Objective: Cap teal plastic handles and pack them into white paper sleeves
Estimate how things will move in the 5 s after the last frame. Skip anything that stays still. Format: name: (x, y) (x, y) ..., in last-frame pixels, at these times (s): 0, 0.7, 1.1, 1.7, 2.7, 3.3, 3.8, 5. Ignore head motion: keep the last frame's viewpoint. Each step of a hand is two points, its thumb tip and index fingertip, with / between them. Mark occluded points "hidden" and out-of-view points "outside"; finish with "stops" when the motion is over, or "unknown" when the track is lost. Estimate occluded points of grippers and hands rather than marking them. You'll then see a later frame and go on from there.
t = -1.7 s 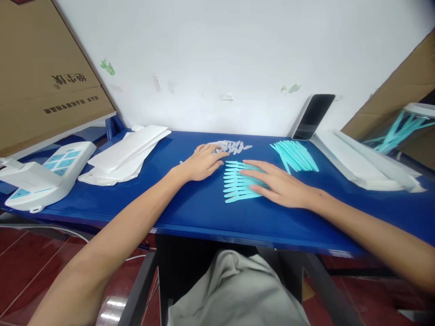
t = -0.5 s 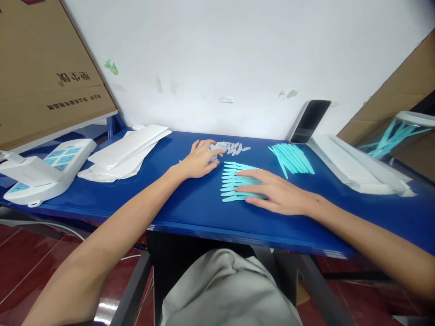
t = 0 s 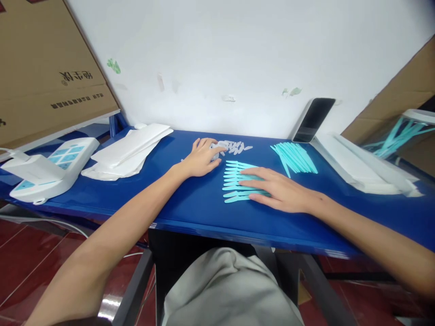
row of teal plastic handles: (244, 181) (245, 182) (245, 182) (245, 183) (245, 181) (249, 173) (250, 171) (253, 169)
teal plastic handle: hidden hidden hidden hidden hidden hidden (251, 185) (262, 169)
small translucent cap: hidden hidden hidden hidden hidden hidden (217, 163) (230, 191)
left hand: (220, 159)/(226, 151) (219, 160)/(226, 152) (218, 160)/(226, 152) (218, 160)/(227, 155) (219, 159)/(226, 154) (216, 160)/(222, 157) (220, 163)/(218, 166) (227, 189)/(235, 188)
right hand: (250, 197)/(237, 186) (250, 193)/(238, 177) (252, 185)/(242, 169) (251, 178)/(245, 167) (248, 193)/(236, 171) (252, 181)/(242, 164) (255, 182)/(255, 184) (269, 174)/(256, 172)

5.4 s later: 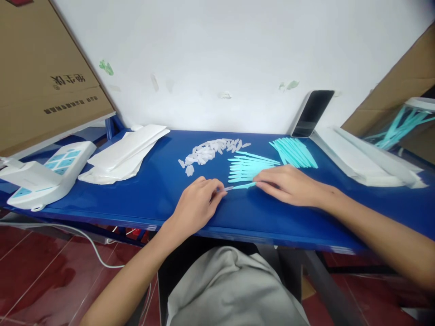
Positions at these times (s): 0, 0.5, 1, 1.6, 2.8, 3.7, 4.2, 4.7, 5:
teal plastic handle: (256, 184) (255, 182) (256, 183) (250, 191) (256, 189) stops
small translucent cap: (228, 188) (229, 188) (231, 188) (234, 195) (237, 191) stops
small translucent cap: hidden hidden hidden hidden (195, 172) (209, 189) (209, 190) (218, 179) (225, 181)
left hand: (225, 192)/(223, 194) (227, 193)/(219, 202) (228, 194)/(220, 202) (233, 196)/(224, 205) (192, 175)/(197, 172) (206, 188)/(210, 188) (207, 190)/(210, 182) (220, 183)/(217, 185) (226, 184)/(224, 187)
right hand: (257, 185)/(253, 189) (258, 183)/(255, 185) (259, 183)/(256, 186) (251, 193)/(249, 195) (259, 180)/(255, 182) (258, 178)/(257, 182) (261, 173)/(258, 174) (257, 182)/(254, 181) (258, 181)/(254, 180)

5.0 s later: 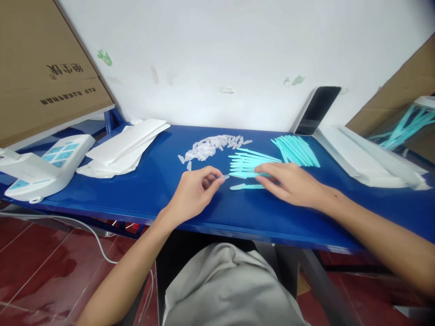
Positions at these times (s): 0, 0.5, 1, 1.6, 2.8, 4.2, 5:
teal plastic handle: (255, 175) (254, 178) (257, 173) (256, 174) (254, 182) stops
teal plastic handle: hidden hidden hidden hidden (254, 173) (254, 176) (252, 182)
small translucent cap: (225, 177) (225, 177) (229, 175) (229, 175) (235, 183) (235, 188) (235, 188)
small translucent cap: hidden hidden hidden (191, 166) (195, 168) (223, 180) (234, 183)
left hand: (227, 180)/(224, 183) (226, 178)/(222, 182) (226, 177)/(214, 190) (225, 178)/(217, 192) (195, 174)/(197, 172) (219, 181)/(221, 182) (229, 181)/(228, 189)
right hand: (259, 179)/(255, 177) (259, 180)/(254, 181) (263, 176)/(257, 177) (264, 177)/(259, 179) (259, 178)/(255, 180) (256, 178)/(252, 176) (257, 185)/(247, 183)

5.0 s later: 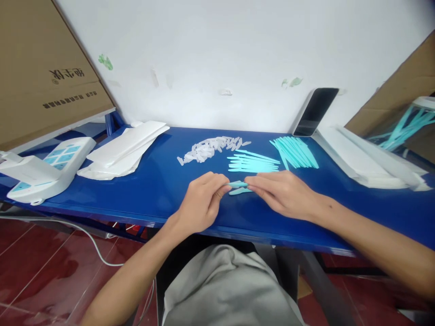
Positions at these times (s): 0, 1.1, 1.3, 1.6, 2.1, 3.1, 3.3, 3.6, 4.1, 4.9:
teal plastic handle: hidden (253, 171) (253, 171) (254, 170) (256, 166) (251, 178) (250, 177) (250, 177) (247, 183) (252, 181)
small translucent cap: (180, 160) (177, 165) (176, 167) (182, 177) (204, 165) (221, 178) (222, 179) (222, 180) (230, 185) (233, 181)
left hand: (226, 183)/(226, 191) (176, 169)/(179, 164) (175, 168)/(175, 169) (180, 176)/(182, 178) (206, 171)/(200, 179) (221, 183)/(219, 182) (221, 183)/(219, 183) (223, 183)/(221, 185) (229, 184)/(224, 188) (207, 177)/(209, 165)
right hand: (254, 186)/(245, 185) (256, 181)/(249, 179) (259, 175)/(253, 175) (259, 174)/(256, 174) (263, 167)/(262, 173) (257, 180)/(243, 174) (258, 179)/(244, 173) (258, 179)/(243, 173) (256, 181)/(241, 178) (256, 184)/(248, 184)

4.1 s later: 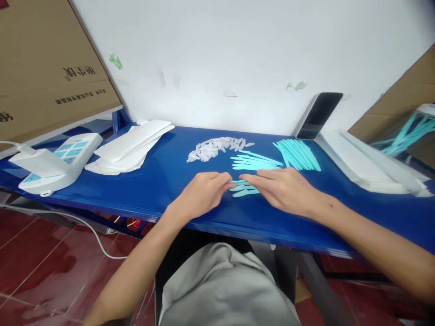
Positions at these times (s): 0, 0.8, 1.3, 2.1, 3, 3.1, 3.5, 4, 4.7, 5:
teal plastic handle: hidden (256, 169) (256, 169) (259, 173) (258, 170) (258, 171) (258, 175) (257, 177) stops
small translucent cap: hidden hidden hidden (220, 191) (215, 171) (213, 170) (211, 166) (216, 175) (227, 178) (227, 177)
left hand: (232, 182)/(227, 186) (210, 175)/(213, 164) (210, 176)/(214, 165) (228, 197)/(226, 188) (214, 175)/(216, 177) (214, 173)/(210, 180) (212, 169)/(205, 182) (212, 169)/(201, 185) (222, 179)/(218, 185) (221, 179)/(216, 186)
right hand: (259, 181)/(244, 177) (258, 183)/(250, 184) (260, 177)/(253, 178) (263, 175)/(254, 175) (261, 174)/(252, 170) (261, 175)/(251, 170) (260, 177)/(250, 175) (260, 179)/(248, 177) stops

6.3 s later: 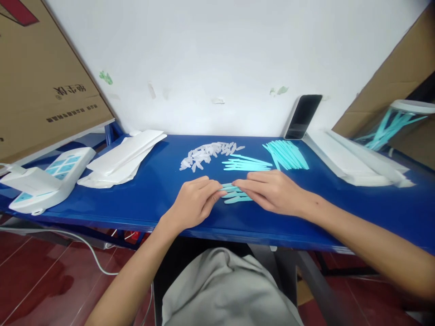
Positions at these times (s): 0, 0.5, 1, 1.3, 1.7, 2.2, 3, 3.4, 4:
teal plastic handle: hidden (248, 169) (248, 169) (248, 169) (251, 173) (251, 173) (250, 169) (249, 173) (246, 181)
small translucent cap: hidden hidden hidden hidden hidden hidden (206, 182) (212, 179) (221, 184)
left hand: (224, 192)/(221, 197) (211, 185)/(211, 173) (215, 189)/(220, 182) (210, 186)/(218, 181) (210, 185)/(211, 179) (210, 185)/(197, 195) (206, 176)/(209, 182) (210, 180)/(212, 180) (220, 187)/(212, 197)
right hand: (245, 189)/(235, 187) (246, 182)/(238, 180) (251, 175)/(240, 168) (253, 175)/(243, 173) (256, 174)/(244, 170) (255, 173)/(243, 169) (257, 171)/(240, 168) (250, 177)/(240, 173) (250, 181)/(241, 182)

